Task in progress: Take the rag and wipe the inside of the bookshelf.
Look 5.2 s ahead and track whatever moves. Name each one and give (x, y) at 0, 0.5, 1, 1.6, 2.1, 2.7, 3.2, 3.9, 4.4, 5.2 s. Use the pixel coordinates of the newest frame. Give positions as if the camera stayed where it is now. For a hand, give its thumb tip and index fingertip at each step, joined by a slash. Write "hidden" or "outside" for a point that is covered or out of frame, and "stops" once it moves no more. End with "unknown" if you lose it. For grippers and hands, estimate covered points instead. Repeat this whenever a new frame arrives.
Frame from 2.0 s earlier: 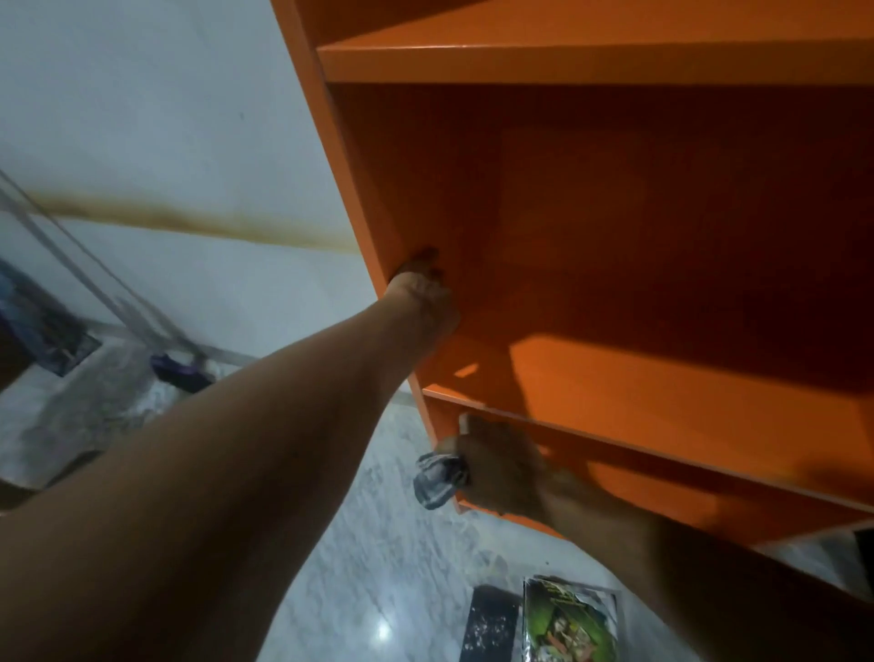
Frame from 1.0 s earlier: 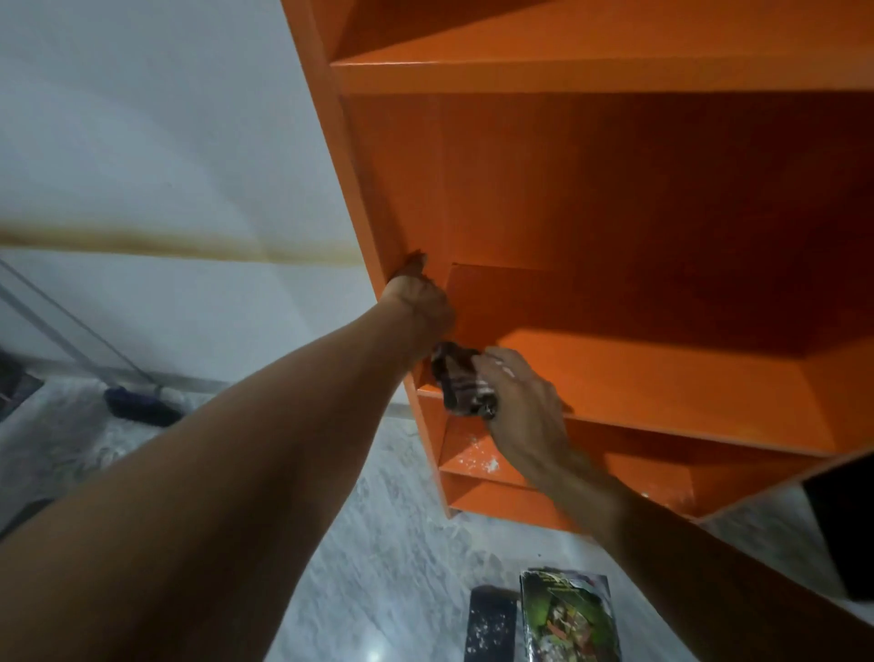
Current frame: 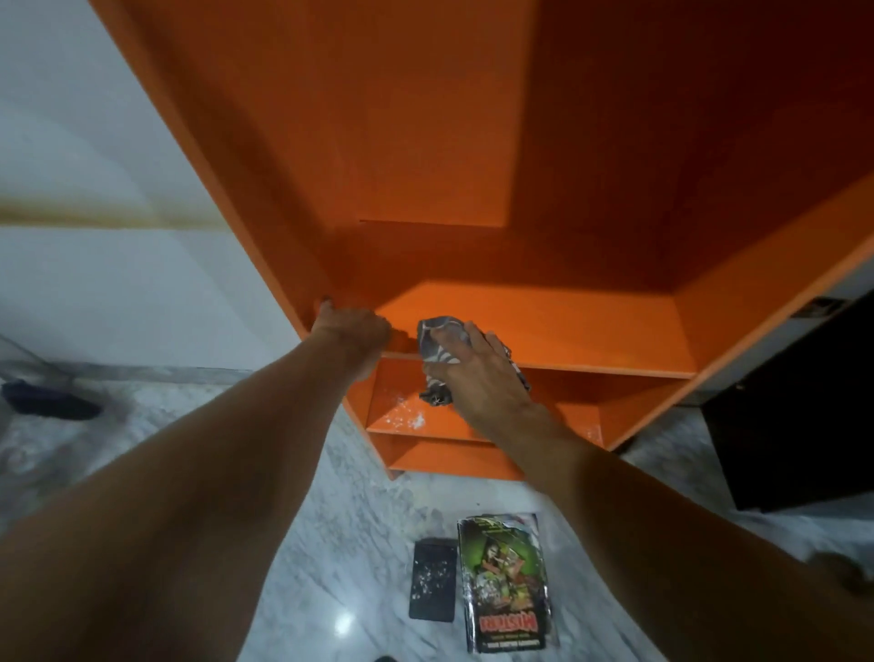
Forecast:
gray patterned rag: (448, 358) (629, 372) (625, 374) (616, 331) (609, 456) (594, 417) (561, 417) (560, 421) (553, 406) (549, 403)
left hand: (356, 348)/(377, 323) (522, 368)/(522, 318) (567, 361)/(565, 311) (565, 366)/(555, 333) (548, 383)/(576, 340) (560, 424)/(562, 427) (531, 424)/(540, 434) (547, 426)/(549, 417) (507, 414)/(498, 399) (508, 416)/(498, 397)
right hand: (453, 376)/(429, 364) (653, 409)/(612, 382) (679, 406)/(648, 364) (640, 349)/(606, 313) (640, 445)/(620, 439) (610, 432)/(610, 408) (582, 423)/(576, 410) (575, 429)/(578, 423) (568, 407)/(566, 394) (563, 409)/(555, 397)

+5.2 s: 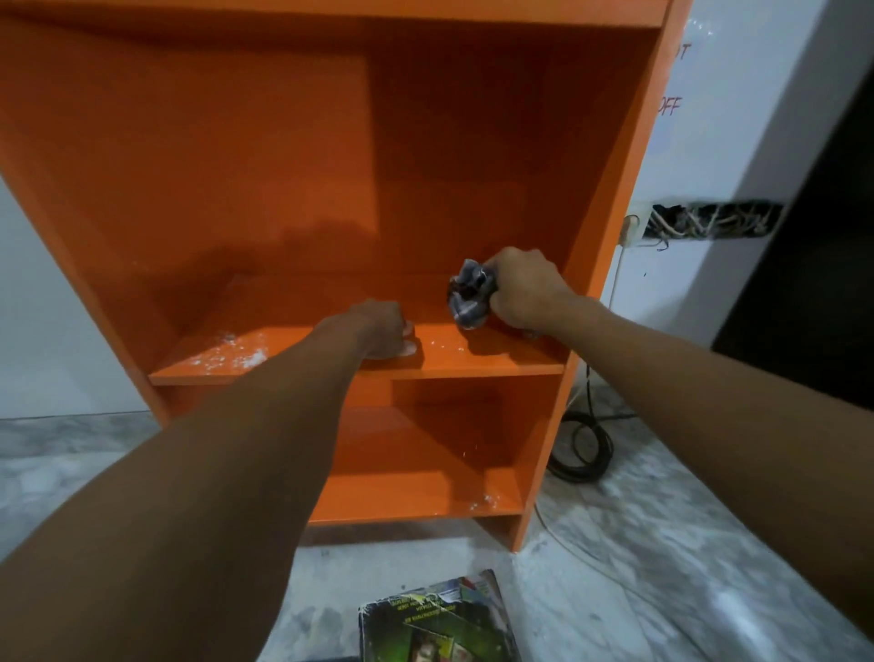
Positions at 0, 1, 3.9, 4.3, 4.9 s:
gray patterned rag: (471, 293) (356, 389) (167, 368) (225, 382) (493, 371)
left hand: (414, 342)/(399, 328) (307, 351)/(309, 336) (74, 285)/(97, 299) (153, 335)/(151, 330) (388, 368)/(394, 354)
right hand: (494, 294)/(479, 284) (389, 414)/(357, 380) (205, 368)/(160, 362) (246, 417)/(216, 411) (513, 407)/(471, 385)

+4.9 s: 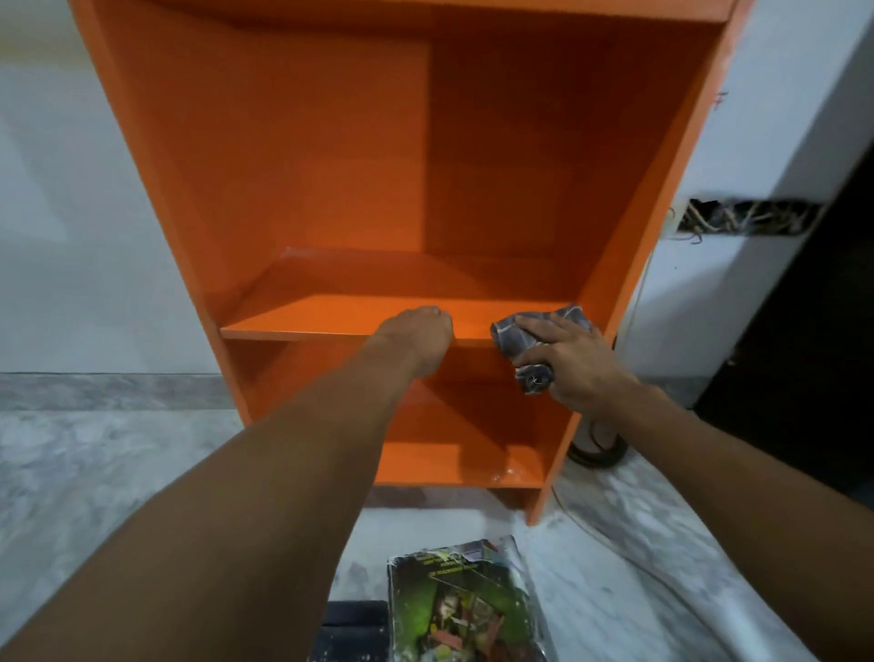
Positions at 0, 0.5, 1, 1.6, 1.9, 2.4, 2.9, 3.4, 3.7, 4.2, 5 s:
gray patterned rag: (530, 344) (532, 309) (533, 348) (515, 419) (528, 387) (535, 429) (516, 429) (498, 438) (496, 452) (505, 517) (494, 505)
left hand: (430, 338)/(435, 325) (482, 332)/(474, 326) (481, 338)/(470, 327) (472, 350)/(478, 324) (467, 418)/(495, 370) (486, 425)/(507, 421) (491, 431)/(493, 424) (480, 434)/(481, 423) (474, 447)/(485, 441) (463, 463)/(462, 451) (459, 469)/(454, 454)
right hand: (547, 377)/(508, 356) (561, 321)/(532, 285) (569, 361)/(532, 335) (539, 418)/(517, 391) (554, 396)/(542, 376) (545, 442)/(550, 422) (531, 444)/(532, 421) (517, 444)/(506, 428) (519, 446)/(507, 434) (527, 523)/(498, 513) (511, 508)/(493, 496)

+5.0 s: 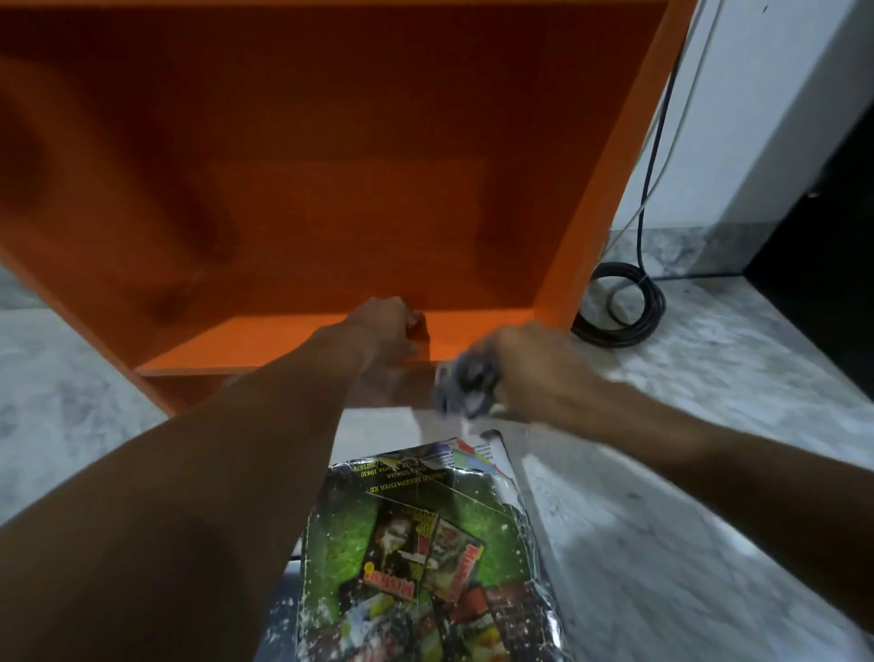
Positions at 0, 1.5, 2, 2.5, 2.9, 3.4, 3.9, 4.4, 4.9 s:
gray patterned rag: (467, 384) (420, 302) (364, 284) (268, 337) (236, 349) (233, 314) (154, 423) (186, 373) (388, 362)
left hand: (420, 344)/(414, 326) (282, 338)/(289, 320) (263, 343)/(271, 323) (241, 350)/(236, 342) (116, 345)/(133, 333) (94, 336)/(104, 299) (99, 332)/(111, 293) (109, 340)/(115, 298) (295, 354)/(312, 343)
right hand: (495, 386)/(466, 372) (433, 319)/(438, 295) (386, 306)/(387, 289) (288, 353)/(266, 326) (223, 382)/(221, 341) (246, 327)/(229, 309) (160, 431)/(136, 415) (206, 408)/(180, 394) (402, 393)/(375, 379)

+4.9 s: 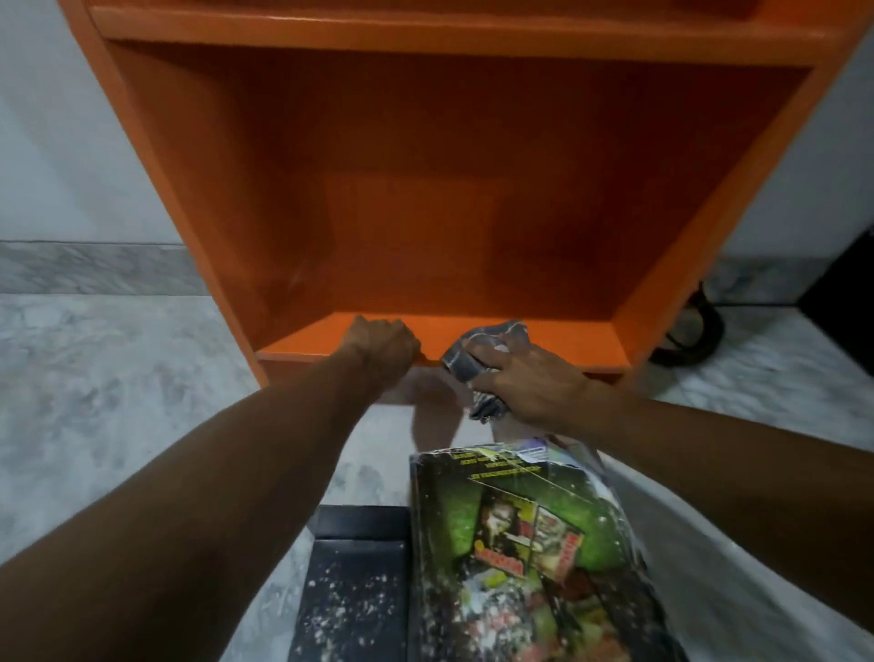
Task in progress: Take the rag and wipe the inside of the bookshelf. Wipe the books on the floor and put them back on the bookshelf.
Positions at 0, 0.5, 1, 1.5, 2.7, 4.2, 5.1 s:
gray patterned rag: (482, 362) (588, 365) (589, 326) (613, 373) (596, 387) (562, 474) (761, 275)
green and black Misteri magazine: (533, 566) (533, 566) (533, 566) (533, 566) (533, 566) (539, 609) (618, 445)
left hand: (396, 349)/(407, 341) (489, 359)/(493, 337) (490, 351)/(493, 345) (485, 352)/(493, 339) (558, 386)/(540, 384) (475, 489)/(412, 445) (579, 254)/(543, 246)
right hand: (497, 390)/(468, 376) (611, 403)/(609, 397) (604, 334)/(606, 329) (627, 370)/(651, 372) (614, 446)/(636, 412) (602, 492)/(606, 488) (763, 326)/(764, 248)

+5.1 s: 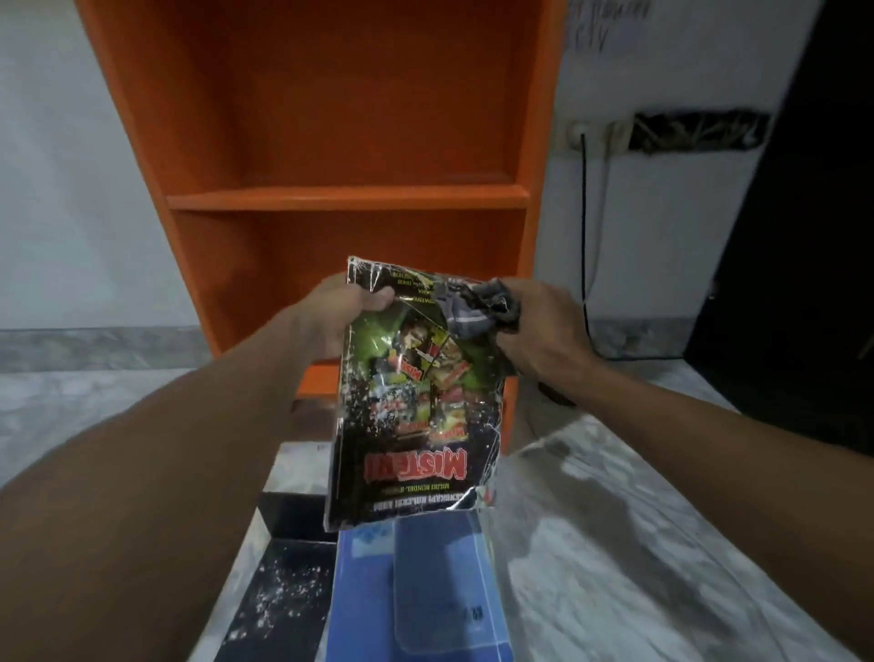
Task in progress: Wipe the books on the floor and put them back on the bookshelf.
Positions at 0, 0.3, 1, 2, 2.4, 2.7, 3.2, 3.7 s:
gray patterned rag: (475, 306) (468, 265) (469, 519) (386, 321) (394, 333) (377, 451) (385, 357) (423, 248)
green and black Misteri magazine: (418, 396) (429, 366) (395, 388) (427, 381) (407, 381) (422, 336) (426, 371) (420, 378)
left hand: (398, 301)/(391, 301) (400, 257)/(393, 262) (362, 291)/(362, 292) (376, 256)/(395, 277) (357, 252)/(383, 277) (343, 235)/(377, 235) (347, 230)/(392, 249) (344, 234)/(394, 267)
right hand: (481, 330)/(475, 293) (483, 297)/(471, 245) (476, 529)/(435, 501) (386, 358)/(365, 303) (408, 351)/(378, 290) (387, 485)/(347, 454) (389, 392)/(361, 340) (441, 280)/(409, 220)

